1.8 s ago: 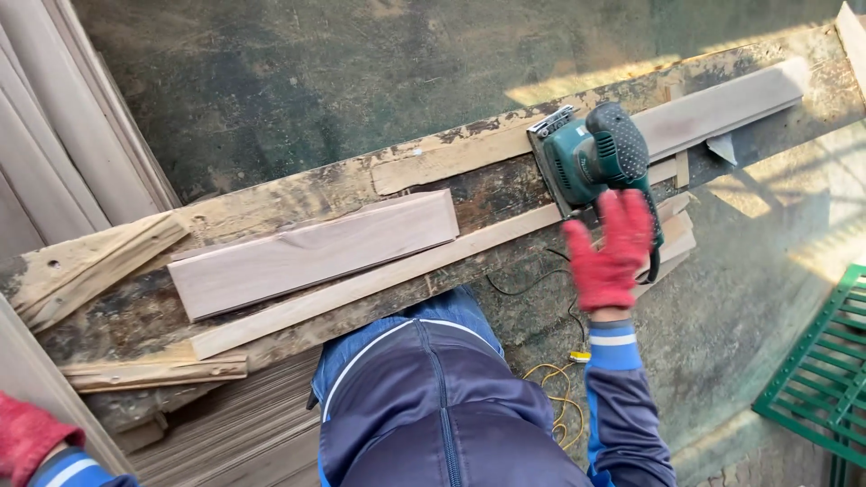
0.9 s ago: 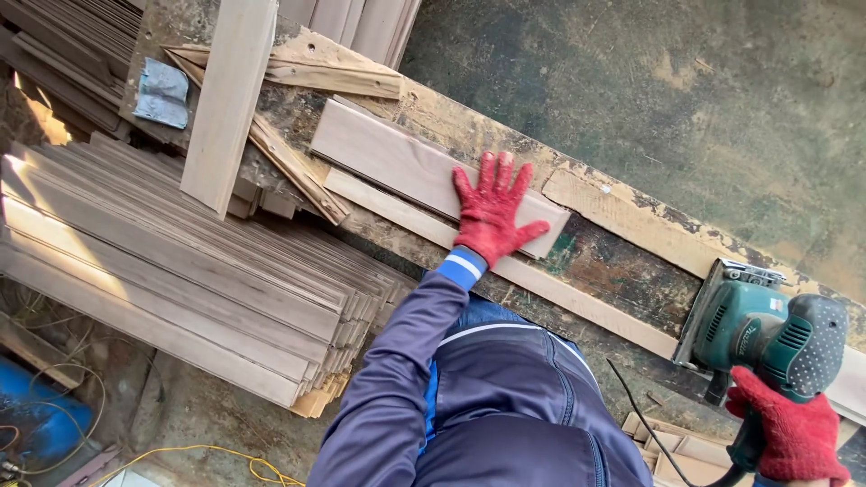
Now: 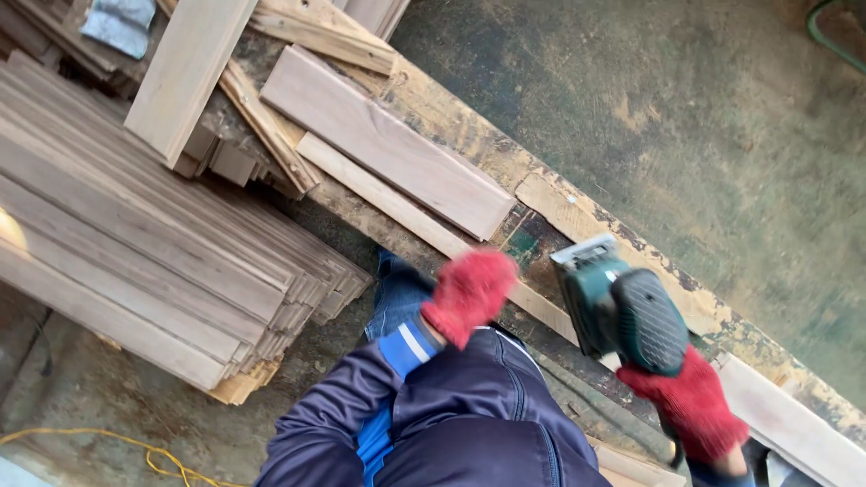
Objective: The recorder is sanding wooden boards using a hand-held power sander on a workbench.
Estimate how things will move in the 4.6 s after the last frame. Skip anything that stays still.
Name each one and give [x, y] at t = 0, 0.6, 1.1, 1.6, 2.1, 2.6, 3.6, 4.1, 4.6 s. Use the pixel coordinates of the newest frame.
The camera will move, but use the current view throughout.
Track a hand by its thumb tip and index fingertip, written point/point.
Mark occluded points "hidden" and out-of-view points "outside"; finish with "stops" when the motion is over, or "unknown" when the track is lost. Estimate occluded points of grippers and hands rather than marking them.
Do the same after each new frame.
green power sander: [622, 311] [487, 211] [476, 210] [416, 161] [385, 156] [516, 229] [383, 155] [362, 131] [477, 196]
short pale wooden board: [387, 142] [364, 131] [347, 126] [338, 118] [332, 113] [358, 131] [337, 114] [327, 100] [360, 134]
left hand: [511, 278]/[517, 269] [309, 71]/[265, 35] [310, 81]/[270, 38] [300, 78]/[276, 41] stops
right hand: [627, 377]/[638, 350] [499, 269]/[519, 230] [493, 259]/[511, 209] [430, 209]/[449, 154] [407, 203]/[423, 146] [529, 279]/[548, 241] [401, 207]/[418, 147] [383, 186]/[406, 131] [485, 254]/[507, 212]

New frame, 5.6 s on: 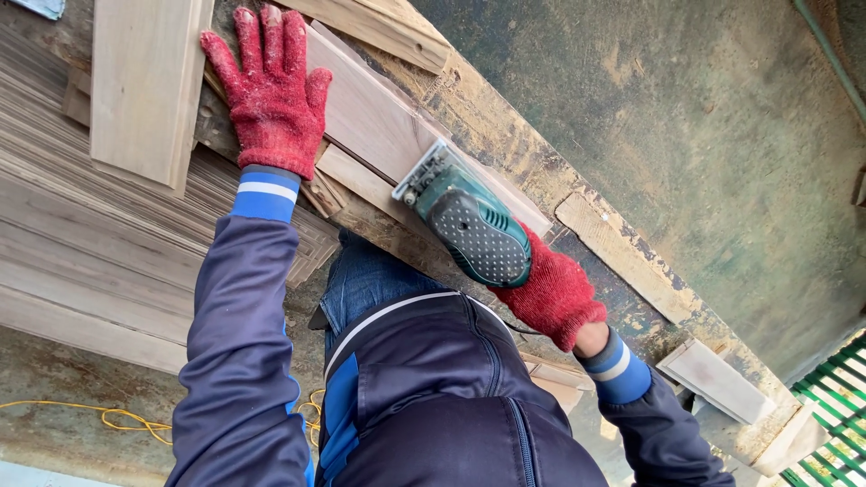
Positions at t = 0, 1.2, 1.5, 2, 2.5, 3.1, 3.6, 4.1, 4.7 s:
green power sander: [464, 216] [488, 181] [406, 121] [402, 164] [534, 242] [518, 233] [393, 166] [501, 231] [600, 349]
short pale wooden board: [395, 138] [403, 141] [331, 87] [345, 94] [412, 156] [413, 157] [437, 161] [419, 154] [431, 166]
left hand: [329, 69]/[293, 13] [297, 69]/[305, 32] [291, 70]/[292, 49] [297, 67]/[298, 51] [284, 67]/[284, 52] [290, 70]/[285, 49] [292, 70]/[286, 52] [289, 67]/[283, 49] [341, 38]/[335, 21]
right hand: [501, 290]/[527, 230] [497, 248]/[534, 209] [441, 201]/[460, 133] [428, 225]/[452, 161] [539, 303]/[568, 267] [523, 294]/[554, 253] [423, 229]/[443, 174] [507, 300]/[533, 262] [579, 403]/[586, 394]

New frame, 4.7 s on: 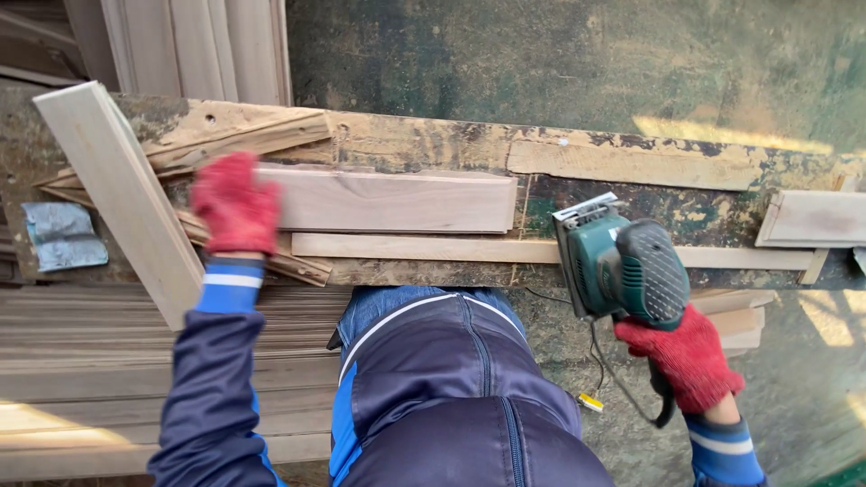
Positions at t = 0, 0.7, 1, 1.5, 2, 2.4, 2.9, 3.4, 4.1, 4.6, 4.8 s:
green power sander: [620, 268] [634, 320] [644, 306] [639, 300] [609, 287] [527, 237] [497, 217] [466, 215] [354, 218] [454, 205] [500, 215]
short pale wooden board: [379, 202] [467, 109] [368, 149] [374, 199] [364, 200] [361, 203] [339, 202] [333, 199] [283, 194] [335, 198] [342, 198]
left hand: [246, 165]/[234, 158] [430, 147]/[410, 135] [363, 180]/[369, 189] [358, 241]/[362, 252] [367, 194]/[344, 169] [267, 149]/[213, 123] [262, 152]/[208, 123] [262, 152]/[210, 124] [252, 152]/[205, 126] stops
right hand: [623, 332]/[633, 319] [630, 380]/[635, 369] [643, 365]/[651, 356] [644, 357]/[647, 344] [617, 357]/[618, 343] [561, 303]/[571, 255] [541, 270]/[544, 202] [510, 262]/[507, 199] [410, 257]/[384, 194] [496, 259]/[502, 201] [539, 268]/[545, 213]

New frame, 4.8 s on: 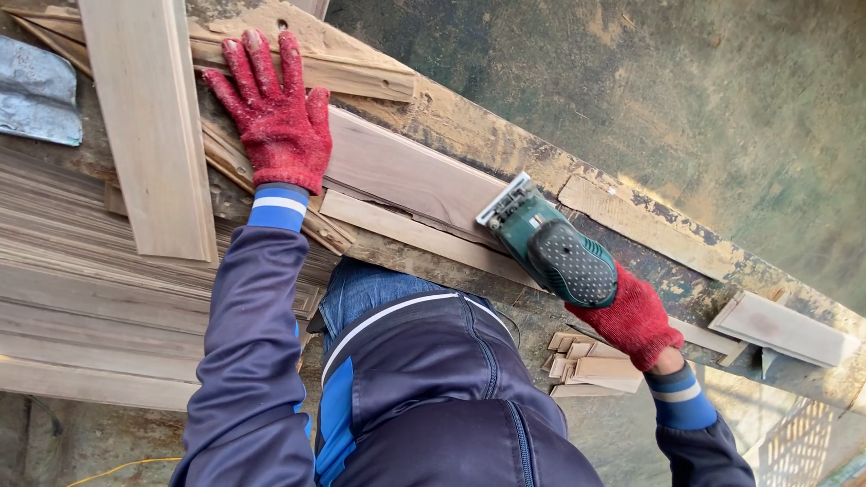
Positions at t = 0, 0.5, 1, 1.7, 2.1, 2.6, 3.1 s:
green power sander: [548, 243] [553, 242] [463, 197] [446, 193] [412, 191] [504, 214] [575, 239]
short pale wooden board: [413, 176] [414, 174] [375, 159] [359, 151] [345, 139] [408, 173] [417, 178]
right hand: [572, 306]/[592, 257] [577, 306]/[596, 255] [504, 259]/[510, 190] [479, 253]/[496, 192] [453, 247]/[461, 186] [532, 284]/[551, 227] [594, 304]/[613, 268]

